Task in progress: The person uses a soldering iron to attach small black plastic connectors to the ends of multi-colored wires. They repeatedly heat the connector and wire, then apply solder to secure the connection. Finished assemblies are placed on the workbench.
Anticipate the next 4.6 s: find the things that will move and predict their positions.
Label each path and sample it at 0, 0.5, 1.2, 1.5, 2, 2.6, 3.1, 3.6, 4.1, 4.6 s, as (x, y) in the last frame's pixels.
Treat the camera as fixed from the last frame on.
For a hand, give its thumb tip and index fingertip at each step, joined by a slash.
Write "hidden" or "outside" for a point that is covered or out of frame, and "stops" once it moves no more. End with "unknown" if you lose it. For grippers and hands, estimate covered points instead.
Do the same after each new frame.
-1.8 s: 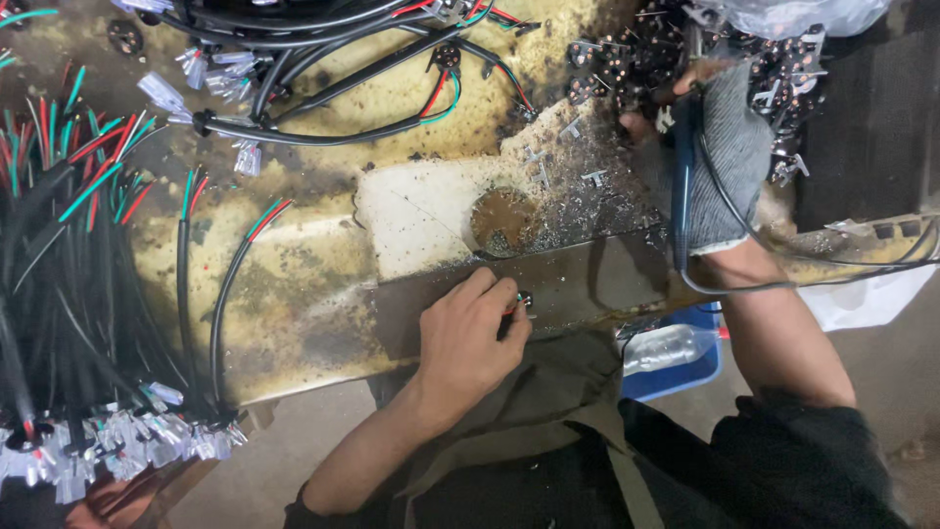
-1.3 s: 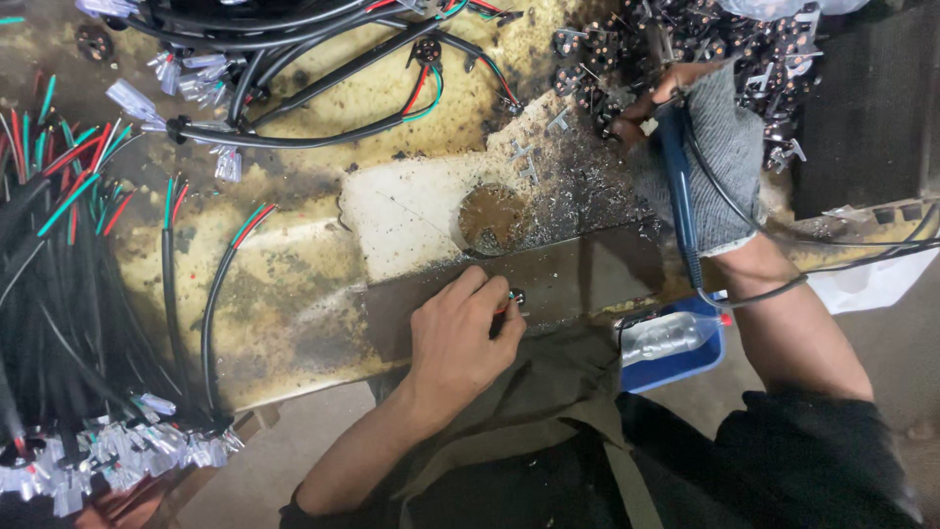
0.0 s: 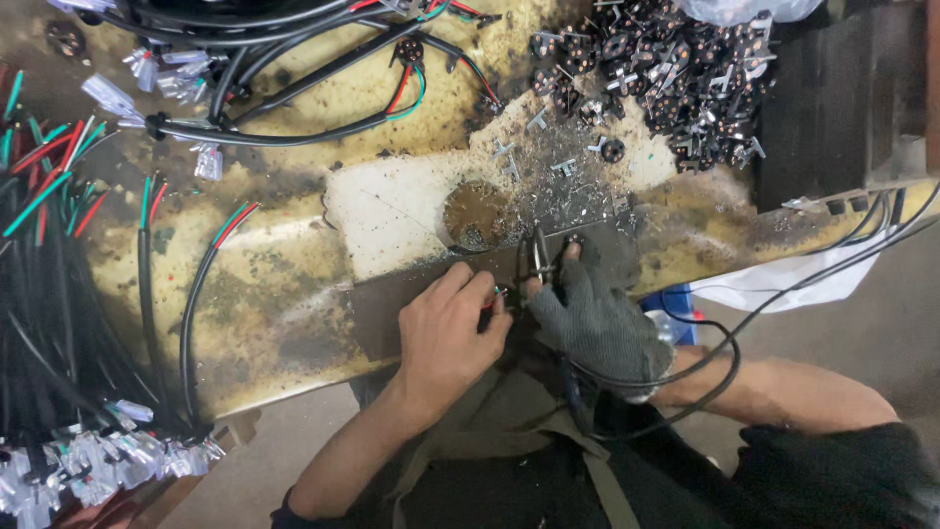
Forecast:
blue-handled soldering iron: (546, 287) (608, 315) (586, 303) (594, 299) (591, 303) (610, 312) (590, 324) (601, 316) (589, 325) (570, 328)
black cable with round connector attached: (485, 314) (499, 313) (415, 368) (352, 71) (330, 40) stops
black cable with red and green wires: (186, 320) (186, 320) (186, 320) (186, 320) (161, 299) (464, 348) (463, 328) (460, 329) (460, 324) (445, 288)
small round black connector: hidden (536, 285) (523, 271) (520, 271) (516, 269) (522, 273) (514, 277) (518, 273) (514, 277) (510, 289)
left hand: (500, 306)/(484, 303) (513, 303)/(499, 303) (436, 317)/(395, 277) (455, 177)/(408, 67) (171, 288)/(149, 284) (501, 337)/(486, 347) (489, 299)/(486, 282) (501, 305)/(491, 299) (488, 292)/(476, 286) (469, 261)/(452, 267)
right hand: (559, 305)/(533, 268) (534, 282)/(579, 240) (518, 287)/(568, 243) (521, 281)/(571, 238) (526, 279)/(569, 246) (530, 303)/(578, 265) (511, 305)/(534, 283) (522, 301)/(562, 272) (515, 305)/(551, 285) (543, 305)/(539, 304)

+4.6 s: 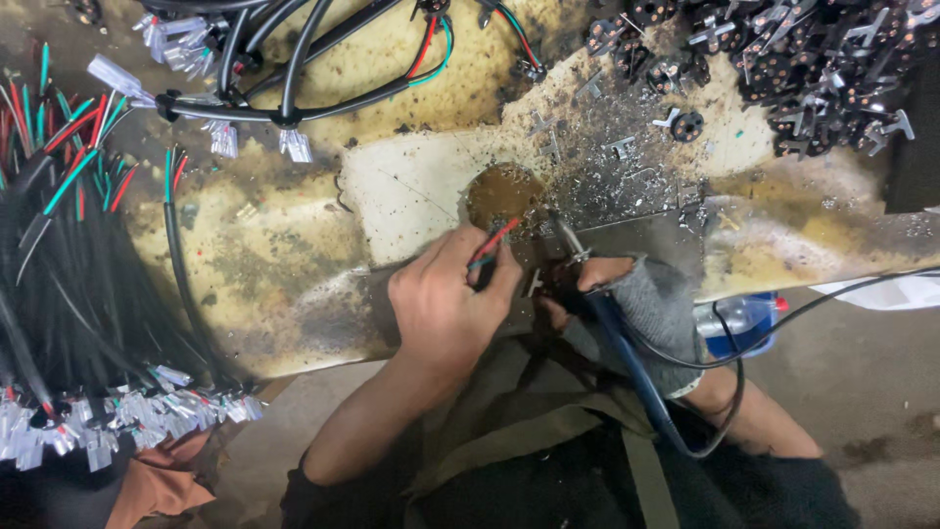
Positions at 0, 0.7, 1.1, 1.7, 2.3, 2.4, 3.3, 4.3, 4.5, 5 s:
blue-handled soldering iron: (614, 326) (627, 383) (678, 370) (671, 379) (644, 383) (671, 376) (609, 347) (643, 343) (647, 340) (625, 330)
black cable with red and green wires: (473, 276) (501, 316) (505, 316) (511, 316) (513, 314) (513, 315) (516, 311) (500, 318) (499, 332) (465, 269)
small round black connector: (546, 281) (543, 291) (543, 291) (543, 291) (543, 291) (543, 291) (543, 291) (544, 291) (544, 281) (508, 261)
left hand: (504, 245)/(484, 251) (536, 300)/(523, 299) (540, 296)/(525, 297) (543, 298)/(524, 298) (542, 296)/(526, 297) (542, 294)/(524, 297) (545, 295)/(525, 296) (538, 304)/(526, 285) (539, 297)/(533, 286) (491, 230)/(476, 249)
right hand: (585, 299)/(583, 294) (591, 335)/(596, 349) (597, 331)/(601, 339) (608, 331)/(624, 340) (604, 332)/(616, 335) (608, 336)/(616, 335) (583, 350)/(574, 316) (584, 311)/(570, 291) (587, 314)/(576, 291) (544, 291)/(543, 276)

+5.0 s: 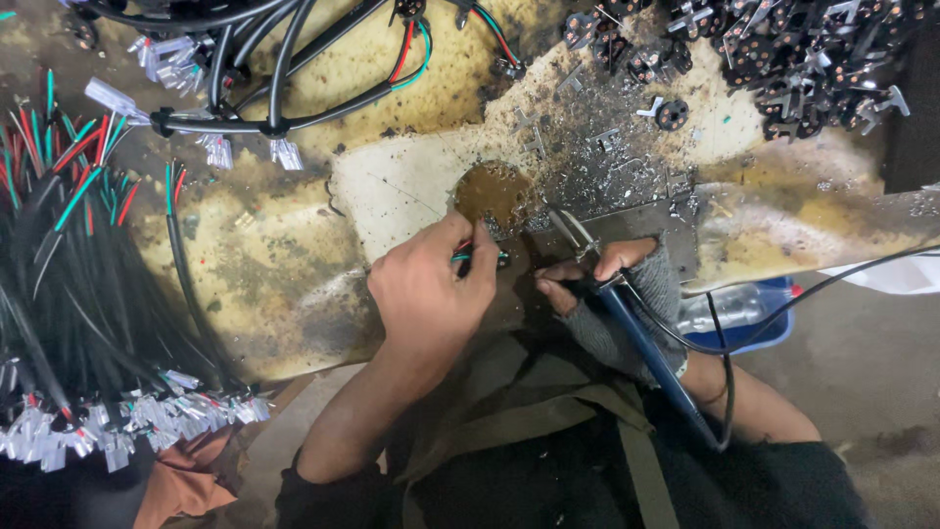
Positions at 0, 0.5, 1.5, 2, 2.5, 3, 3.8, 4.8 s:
blue-handled soldering iron: (629, 323) (588, 338) (595, 335) (618, 387) (640, 385) (675, 371) (666, 372) (625, 373)
black cable with red and green wires: (458, 267) (483, 320) (493, 317) (507, 314) stops
small round black connector: (499, 259) hidden hidden (522, 286) (525, 291) (528, 289) stops
left hand: (484, 229)/(470, 248) (504, 283)/(498, 292) (512, 296)/(507, 285) (523, 296)/(504, 293) stops
right hand: (546, 286)/(544, 272) (552, 330)/(558, 297) (573, 290)/(553, 294) (585, 343)/(587, 341) (584, 326)/(588, 322) (610, 317)/(615, 326) (602, 325)/(608, 333) (586, 311)/(600, 302)

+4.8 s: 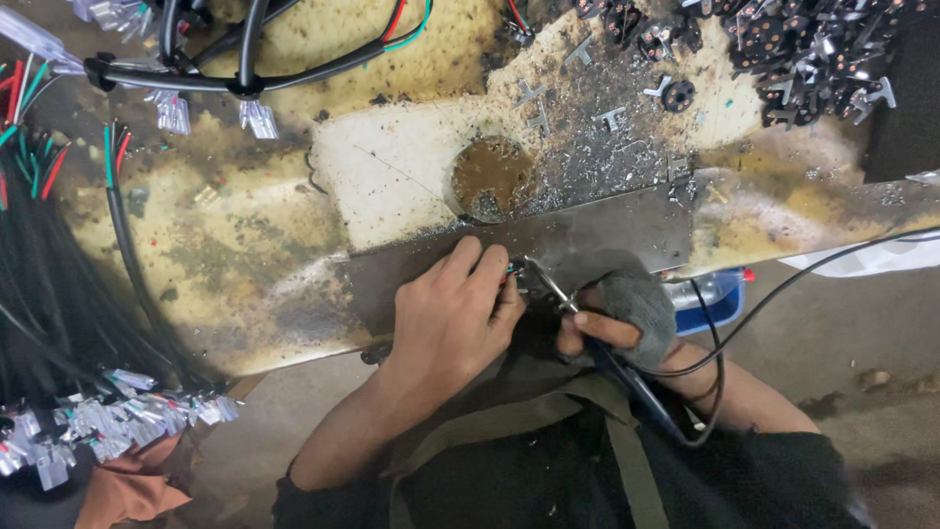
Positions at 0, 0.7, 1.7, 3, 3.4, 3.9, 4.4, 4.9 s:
blue-handled soldering iron: (609, 357) (718, 140) (626, 295) (620, 293) (614, 294) (603, 292) (639, 282) (635, 285)
black cable with red and green wires: (496, 297) (494, 296) (495, 295) (515, 283) (386, 323) outside stops
black cable with red and green wires: (126, 259) (126, 259) (126, 259) (126, 259) (126, 259) (120, 260) (486, 316) (478, 341)
small round black connector: (515, 267) (513, 266) (513, 262) (522, 245) (496, 238) outside stops
small round black connector: hidden hidden hidden (554, 228) (543, 226) (533, 235) (540, 224) (533, 235)
left hand: (513, 285)/(498, 273) (511, 279)/(497, 268) (513, 276)/(497, 265) (528, 264)/(511, 263) (439, 280)/(426, 262) (130, 277)/(126, 289) (494, 310)/(497, 316) (511, 339)/(485, 338)
right hand: (571, 296)/(586, 287) (674, 46)/(719, 29) (614, 248)/(591, 213) (549, 254)/(591, 224) (537, 249)/(581, 222) (532, 255)/(580, 225) (568, 245)/(602, 221) (533, 270)/(588, 225)

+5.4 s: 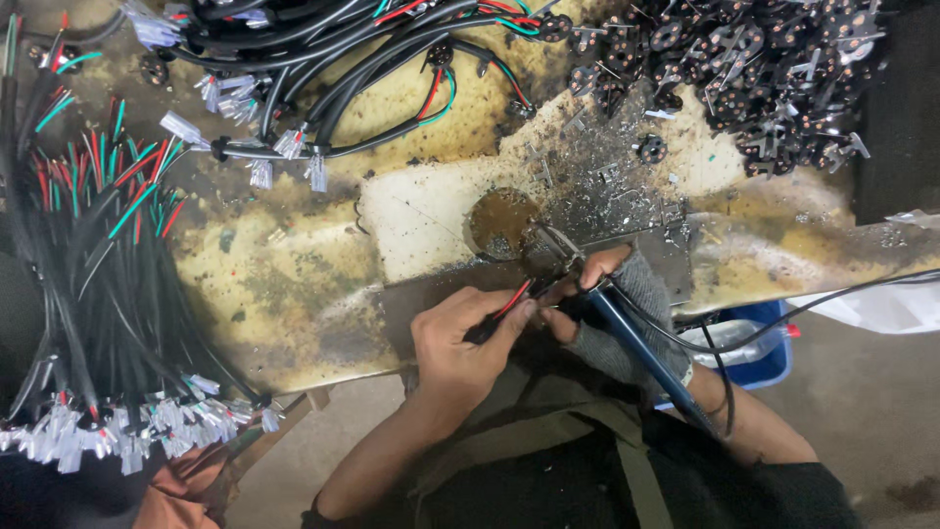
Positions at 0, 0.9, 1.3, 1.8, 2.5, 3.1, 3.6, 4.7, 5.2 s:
blue-handled soldering iron: (629, 331) (633, 335) (609, 352) (624, 355) (647, 396) (673, 399) stops
black cable with red and green wires: (473, 335) (476, 314) (468, 306) (492, 334) (502, 326) (505, 324) (501, 324) stops
small round black connector: (543, 287) (547, 294) (550, 304) stops
left hand: (525, 306)/(519, 294) (497, 278)/(487, 275) (508, 292)/(491, 293) (537, 320)/(525, 313) (544, 313)/(530, 309) stops
right hand: (551, 315)/(588, 282) (554, 309)/(595, 284) (601, 293)/(577, 305) (569, 333)/(608, 289) (607, 350)/(617, 361) (617, 348)/(627, 345) (628, 344)/(635, 355) (621, 354)/(628, 360) (630, 334)/(633, 343)

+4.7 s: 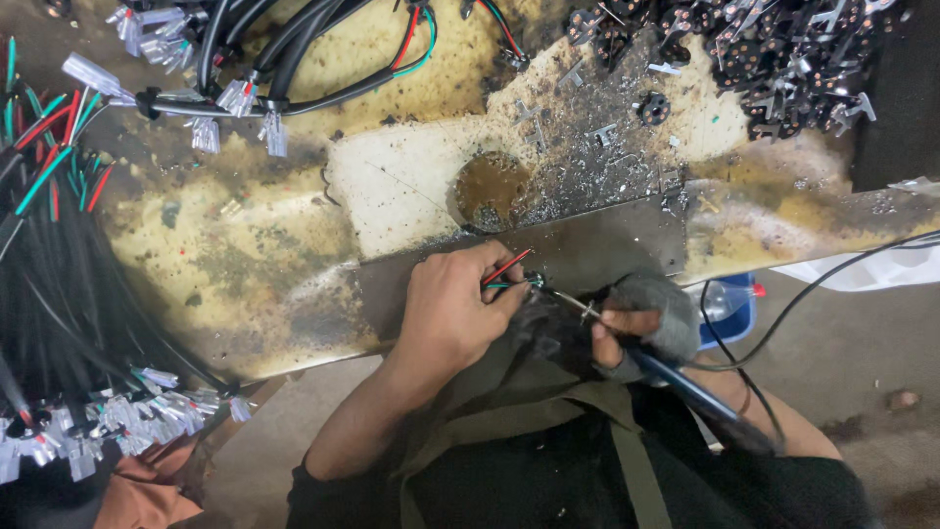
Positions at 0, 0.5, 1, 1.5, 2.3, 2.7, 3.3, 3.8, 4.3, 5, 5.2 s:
blue-handled soldering iron: (661, 370) (659, 363) (668, 362) (620, 329) (631, 317) hidden hidden hidden (584, 320) (598, 312) (611, 309)
black cable with red and green wires: (480, 291) (482, 291) (482, 291) (485, 285) (476, 288) (473, 284) (471, 284) (471, 286) (477, 293) (462, 314) (472, 321)
small round black connector: (536, 281) (534, 279) (536, 280) (538, 280) (532, 277) (531, 275) (529, 273) (530, 274) (509, 278) (509, 266) hidden
left hand: (523, 287)/(512, 278) (525, 288)/(513, 276) (527, 287)/(511, 277) (530, 285)/(516, 275) (524, 280)/(512, 275) (521, 280)/(512, 273) (521, 278)/(509, 273) (521, 279)/(509, 274) (511, 292)/(499, 281) (499, 279)/(495, 265) (513, 290)/(512, 278)
right hand: (605, 323)/(611, 329) (612, 301)/(615, 310) (612, 306)/(634, 325) (588, 325)/(591, 304) (599, 298)/(596, 267) outside (916, 138)/(921, 140) outside (552, 268)/(521, 280) (517, 275)/(520, 269) (531, 273)/(579, 249)

